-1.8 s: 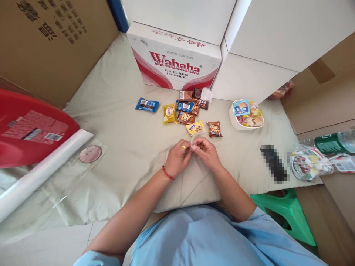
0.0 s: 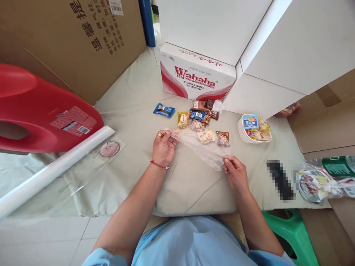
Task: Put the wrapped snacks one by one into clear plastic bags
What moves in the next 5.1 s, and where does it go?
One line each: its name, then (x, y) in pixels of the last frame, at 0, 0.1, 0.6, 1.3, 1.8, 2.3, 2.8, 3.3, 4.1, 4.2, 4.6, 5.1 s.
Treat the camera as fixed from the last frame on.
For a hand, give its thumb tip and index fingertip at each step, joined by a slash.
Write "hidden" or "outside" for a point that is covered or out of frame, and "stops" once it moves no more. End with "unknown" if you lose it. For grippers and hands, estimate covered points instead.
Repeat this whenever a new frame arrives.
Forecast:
clear plastic wrap sheet: (200, 146) (195, 151) (197, 160) (206, 162) (214, 173) (210, 169) (193, 166) (196, 163) (211, 161) (211, 161) (213, 158) (208, 149)
left hand: (172, 131)/(166, 135) (172, 132)/(166, 135) (177, 131)/(172, 135) (190, 149)/(186, 150) (210, 164)/(209, 165) (200, 160)/(196, 162) (161, 154)/(157, 155) (193, 173)/(190, 150) (184, 173)/(182, 168) (189, 173)/(188, 167) (211, 160)/(203, 153) (198, 170)/(210, 160)
right hand: (224, 160)/(222, 160) (220, 180)/(219, 178) (215, 146)/(210, 148) (213, 155)/(218, 155) (216, 163)/(211, 164) (215, 161)/(212, 164) (228, 163)/(229, 165) (220, 164)/(220, 168) (216, 159)/(215, 152) (216, 159)/(217, 150) (213, 162)/(221, 149) (222, 160)/(218, 159)

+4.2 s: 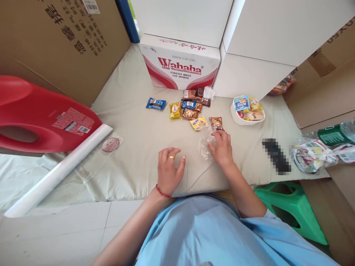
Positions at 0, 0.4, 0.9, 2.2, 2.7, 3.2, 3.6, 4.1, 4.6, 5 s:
clear plastic wrap sheet: (206, 146) (206, 142) (200, 134) (205, 147) (201, 156) (205, 157) (194, 162) (199, 158) stops
yellow wrapped snack cake: (175, 110) (175, 110) (175, 110) (175, 110) (175, 110) (175, 110) (175, 110) (178, 101) (200, 145) (196, 149)
left hand: (183, 157)/(182, 151) (204, 144)/(197, 139) (191, 153)/(200, 142) (192, 153)/(188, 146) (181, 160)/(181, 147) (182, 145)/(183, 140) (182, 146)/(177, 134) (182, 146)/(178, 133) stops
right hand: (210, 143)/(210, 134) (207, 146)/(213, 133) (215, 143)/(211, 142) (229, 147)/(232, 142) (209, 150)/(207, 142) (171, 180)/(167, 167) (187, 147)/(182, 147) (184, 102)/(181, 100) (204, 147)/(201, 136) (198, 152)/(192, 143)

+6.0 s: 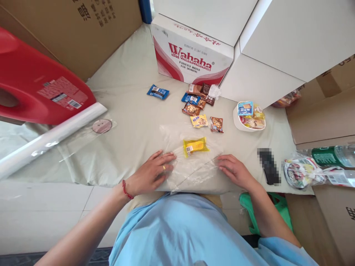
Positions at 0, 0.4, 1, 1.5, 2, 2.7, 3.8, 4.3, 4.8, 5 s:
clear plastic wrap sheet: (192, 159) (191, 142) (186, 139) (185, 140) (182, 144) (200, 147) (187, 140) (264, 119) (257, 117) (255, 116)
yellow wrapped snack cake: (195, 146) (195, 146) (194, 144) (194, 145) (189, 146) (197, 146) (187, 140) (264, 119) (257, 117) (255, 116)
left hand: (167, 175)/(174, 171) (162, 141)/(159, 147) (190, 155)/(200, 146) (190, 154)/(197, 148) (155, 133)/(155, 129) (197, 155)/(200, 146) (163, 161)/(165, 158) stops
right hand: (221, 167)/(217, 167) (216, 135)/(215, 137) (190, 130)/(189, 121) (194, 138)/(194, 139) (192, 154)/(183, 150) (212, 150)/(210, 145) (187, 147)/(184, 142) (266, 120)/(271, 125) unknown

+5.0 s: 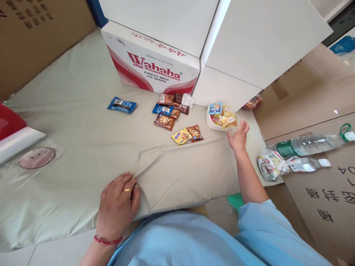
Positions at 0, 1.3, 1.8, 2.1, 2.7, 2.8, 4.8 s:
clear plastic wrap sheet: (229, 120) hidden hidden (227, 118) (251, 131) (253, 132) hidden
yellow wrapped snack cake: (229, 120) (225, 117) (222, 115) (227, 118) (252, 131) (254, 132) (261, 119)
white bowl of snacks: (221, 117) (221, 117) (217, 115) (219, 117) (240, 127) (241, 128) (253, 114)
right hand: (228, 130)/(239, 119) (222, 119)/(230, 108) (219, 117)/(223, 108) (212, 128)/(213, 122) (237, 140)/(237, 141) (241, 142)/(241, 141) (246, 122)/(245, 123)

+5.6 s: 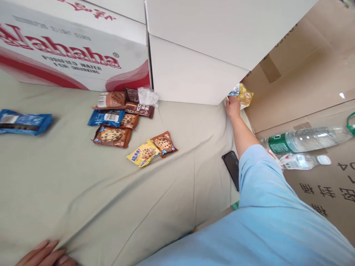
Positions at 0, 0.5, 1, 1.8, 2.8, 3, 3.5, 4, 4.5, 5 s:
clear plastic wrap sheet: (148, 97) (148, 97) (148, 97) (130, 166) (122, 173) (121, 170) (130, 168) (122, 178) (118, 165) (129, 169)
right hand: (228, 101)/(227, 101) (223, 118)/(219, 116) (153, 97)/(158, 98) (132, 175)/(141, 169) (148, 166)/(153, 161) (150, 159)/(157, 154) (134, 171)/(141, 172) (137, 174)/(148, 171) (135, 173)/(146, 154) (132, 178)/(139, 170)

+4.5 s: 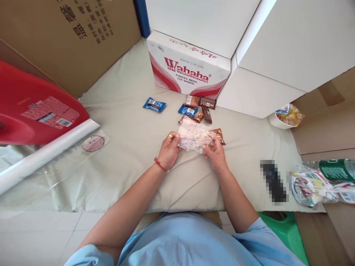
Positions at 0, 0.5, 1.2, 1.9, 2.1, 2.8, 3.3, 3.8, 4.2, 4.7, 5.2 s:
clear plastic wrap sheet: (194, 137) (197, 142) (194, 139) (194, 164) (191, 166) (182, 166) (194, 176) (191, 176) (183, 172) (180, 171) (182, 174)
left hand: (181, 134)/(178, 139) (194, 150)/(193, 138) (171, 137)/(171, 136) (183, 172)/(181, 163) (188, 171)/(183, 155) (162, 166)/(152, 169) (172, 191)/(175, 168) (165, 156)/(164, 161) (159, 155)/(158, 157) (144, 163)/(139, 159) (170, 159)/(173, 146)
right hand: (204, 144)/(207, 136) (200, 147)/(200, 145) (223, 136)/(226, 135) (205, 161)/(204, 161) (202, 165)/(201, 164) (204, 170)/(205, 170) (211, 192)/(214, 193) (223, 183)/(223, 184) (198, 185)/(200, 169) (204, 148)/(205, 151) (217, 151)/(216, 153)

